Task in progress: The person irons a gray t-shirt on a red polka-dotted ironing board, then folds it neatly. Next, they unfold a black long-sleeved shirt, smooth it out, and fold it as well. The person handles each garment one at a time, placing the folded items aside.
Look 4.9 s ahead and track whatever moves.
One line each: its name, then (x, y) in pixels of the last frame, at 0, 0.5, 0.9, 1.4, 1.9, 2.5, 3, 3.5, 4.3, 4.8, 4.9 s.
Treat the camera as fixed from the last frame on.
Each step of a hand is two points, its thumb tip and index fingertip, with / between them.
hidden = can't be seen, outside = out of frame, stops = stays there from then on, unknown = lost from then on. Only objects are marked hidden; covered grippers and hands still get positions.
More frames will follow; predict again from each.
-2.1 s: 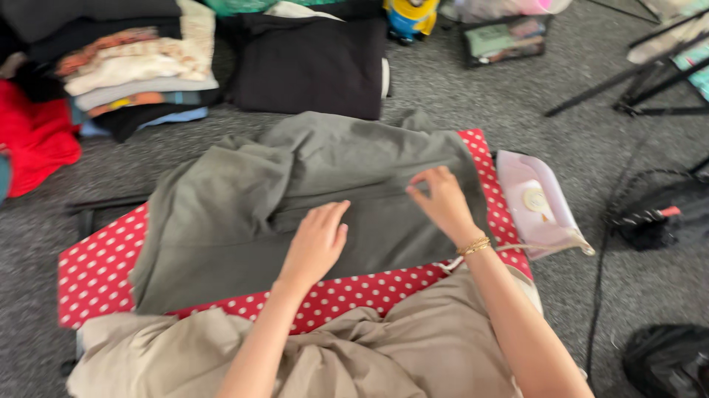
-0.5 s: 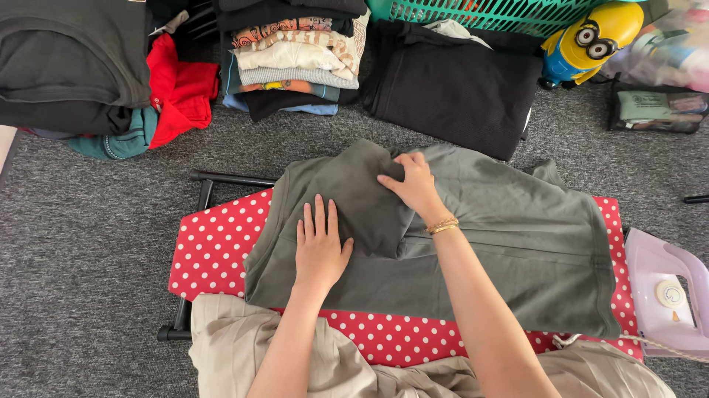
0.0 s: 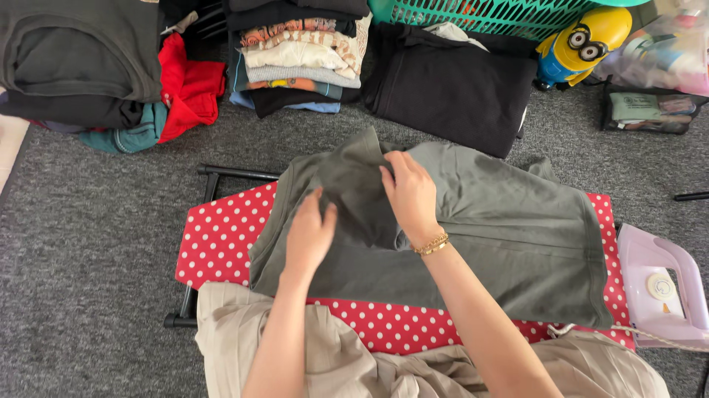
left hand: (330, 207)/(317, 190) (302, 201)/(300, 199) (305, 202)/(299, 203) (293, 225)/(287, 208) (304, 202)/(290, 209) (307, 192)/(299, 192) (303, 186)/(296, 182) (287, 213)/(273, 197) (266, 245)/(250, 221) (354, 227)/(348, 202) (397, 225)/(395, 201)
right hand: (381, 171)/(384, 162) (349, 255)/(350, 244) (374, 230)/(395, 240) (393, 234)/(404, 236) (389, 228)/(401, 240) (403, 223)/(418, 220) (395, 221)/(408, 214) (377, 253)/(381, 229) (393, 310)/(393, 302) (470, 271)/(472, 267) (503, 260)/(505, 257)

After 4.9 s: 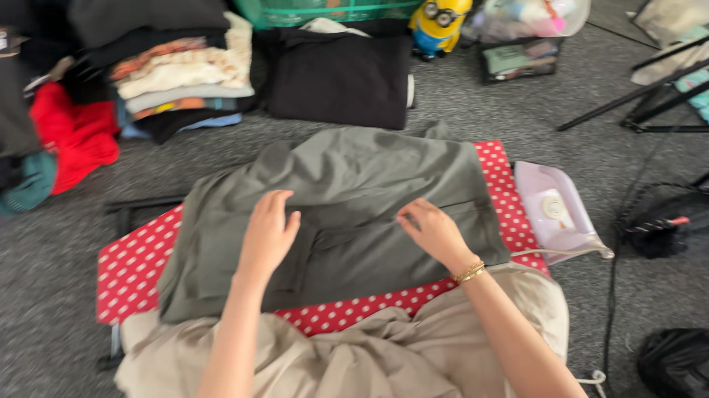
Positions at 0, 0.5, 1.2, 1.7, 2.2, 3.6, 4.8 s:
gray t-shirt: (335, 221) (326, 223) (333, 217) (334, 214) (344, 214) (337, 221) (321, 229)
left hand: (295, 214)/(287, 192) (421, 205)/(418, 179) (440, 207)/(441, 197) (440, 158)/(443, 130) (443, 132)/(436, 125) (449, 181)/(452, 165) (368, 178)/(364, 173)
right hand: (399, 220)/(402, 217) (459, 169)/(479, 158) (451, 170)/(468, 164) (445, 192)/(445, 170) (455, 184)/(466, 172) (484, 172)/(481, 168) (459, 162)/(468, 156)

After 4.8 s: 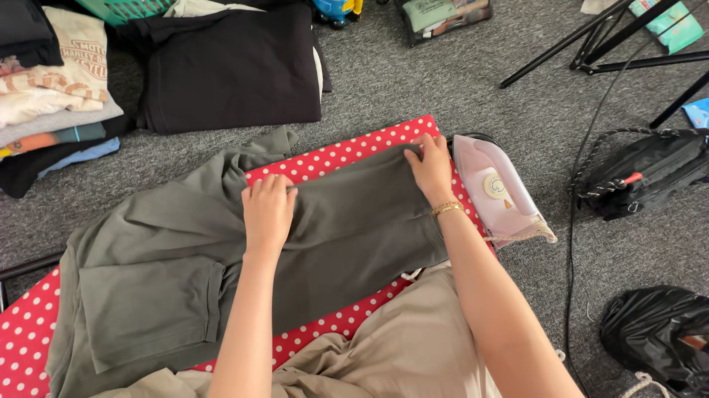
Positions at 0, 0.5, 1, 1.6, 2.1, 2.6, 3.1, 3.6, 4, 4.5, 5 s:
gray t-shirt: (249, 260) (227, 263) (259, 254) (224, 270) (263, 254) (218, 274) (222, 284) (238, 274) (262, 258) (235, 268) (206, 284)
left hand: (294, 192)/(288, 188) (263, 219)/(251, 198) (164, 265)/(144, 242) (173, 252)/(161, 222) (215, 259)/(213, 230) (77, 247)/(115, 223) (112, 312)/(111, 308) (76, 221)/(77, 233) (53, 216)/(61, 222) (23, 249)/(21, 241) (176, 381)/(164, 363)
right hand: (405, 153)/(415, 144) (357, 176)/(358, 169) (241, 183)/(251, 168) (209, 256)/(206, 247) (269, 180)/(310, 164) (138, 278)/(138, 257) (143, 364)/(141, 343) (237, 201)/(232, 193) (297, 185)/(301, 177) (246, 220)/(240, 205) (177, 393)/(164, 364)

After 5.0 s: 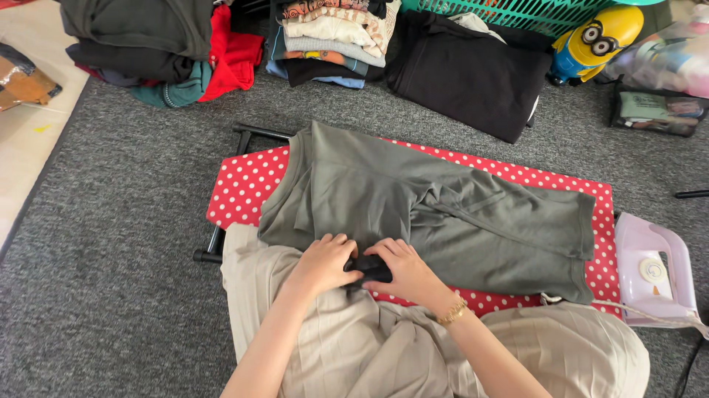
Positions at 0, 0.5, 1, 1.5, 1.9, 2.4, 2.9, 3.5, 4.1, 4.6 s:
gray t-shirt: (421, 218) (421, 220) (422, 216) (421, 218) (423, 216) (421, 215) (423, 218) (436, 224) (433, 216) (429, 212)
left hand: (353, 276)/(350, 258) (331, 245)/(333, 236) (331, 200)/(327, 212) (332, 223)/(322, 220) (319, 213)/(307, 208) (337, 162)/(328, 155) (320, 203)/(312, 174) (326, 132)/(312, 137) (317, 136)/(306, 119) (297, 116)/(308, 113)
right hand: (368, 282)/(370, 256) (395, 225)/(394, 217) (414, 212)/(409, 214) (402, 240)/(413, 227) (408, 237)/(416, 227) (411, 187)/(418, 186) (414, 216)/(425, 210) (445, 178)/(453, 168) (447, 174)/(455, 166) (352, 221)/(349, 187)

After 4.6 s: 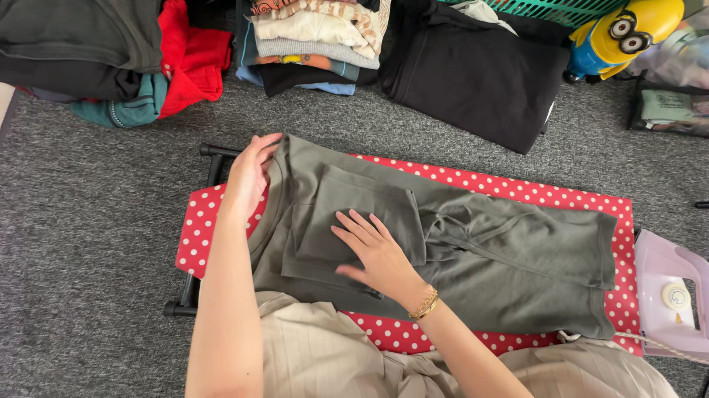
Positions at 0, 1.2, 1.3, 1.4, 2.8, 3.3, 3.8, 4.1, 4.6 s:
gray t-shirt: (427, 245) (434, 259) (434, 260) (430, 258) (425, 262) (422, 253) (417, 250) (403, 248) (392, 242)
left hand: (265, 141)/(280, 134) (402, 228)/(403, 215) (434, 246)/(432, 234) (444, 255)/(432, 242) (464, 256)/(466, 247) (416, 192)/(419, 179) (409, 178)/(403, 171) (461, 217)/(466, 199) (526, 286)/(535, 257)
right hand: (337, 267)/(333, 228) (466, 264)/(469, 249) (489, 273)/(497, 254) (505, 278)/(517, 260) (603, 285)/(606, 280) (596, 231)/(609, 213) (591, 224)/(605, 221) (589, 246)/(614, 245) (557, 269)/(593, 269)

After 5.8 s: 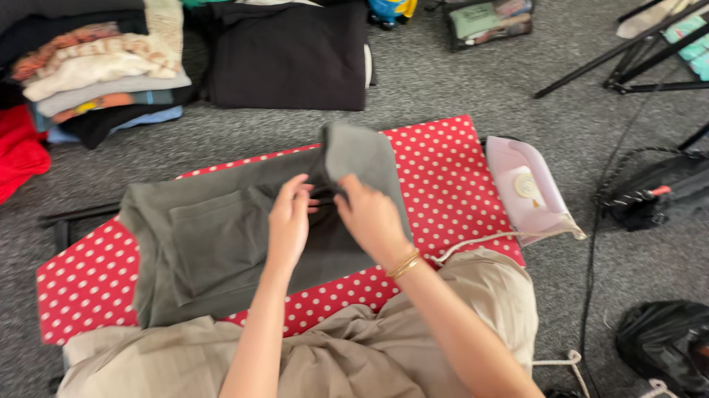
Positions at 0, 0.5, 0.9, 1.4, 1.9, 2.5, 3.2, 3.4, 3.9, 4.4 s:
gray t-shirt: (271, 227) (267, 232) (263, 231) (263, 231) (263, 230) (273, 229) (302, 227) (305, 231) (302, 229) (293, 231)
left hand: (304, 190)/(307, 175) (276, 224)/(267, 203) (311, 210)/(298, 185) (327, 213)/(306, 177) (309, 273)/(310, 231) (373, 229)/(348, 201) (296, 205)/(313, 199) (245, 226)/(264, 225) (215, 232)/(233, 224) (248, 245)/(229, 220)
right hand: (339, 199)/(346, 186) (302, 230)/(307, 211) (342, 189)/(351, 161) (351, 179)/(374, 145) (384, 231)/(400, 212) (384, 193)/(386, 188) (325, 205)/(336, 185) (259, 241)/(269, 217) (242, 258)/(259, 222) (335, 211)/(364, 195)

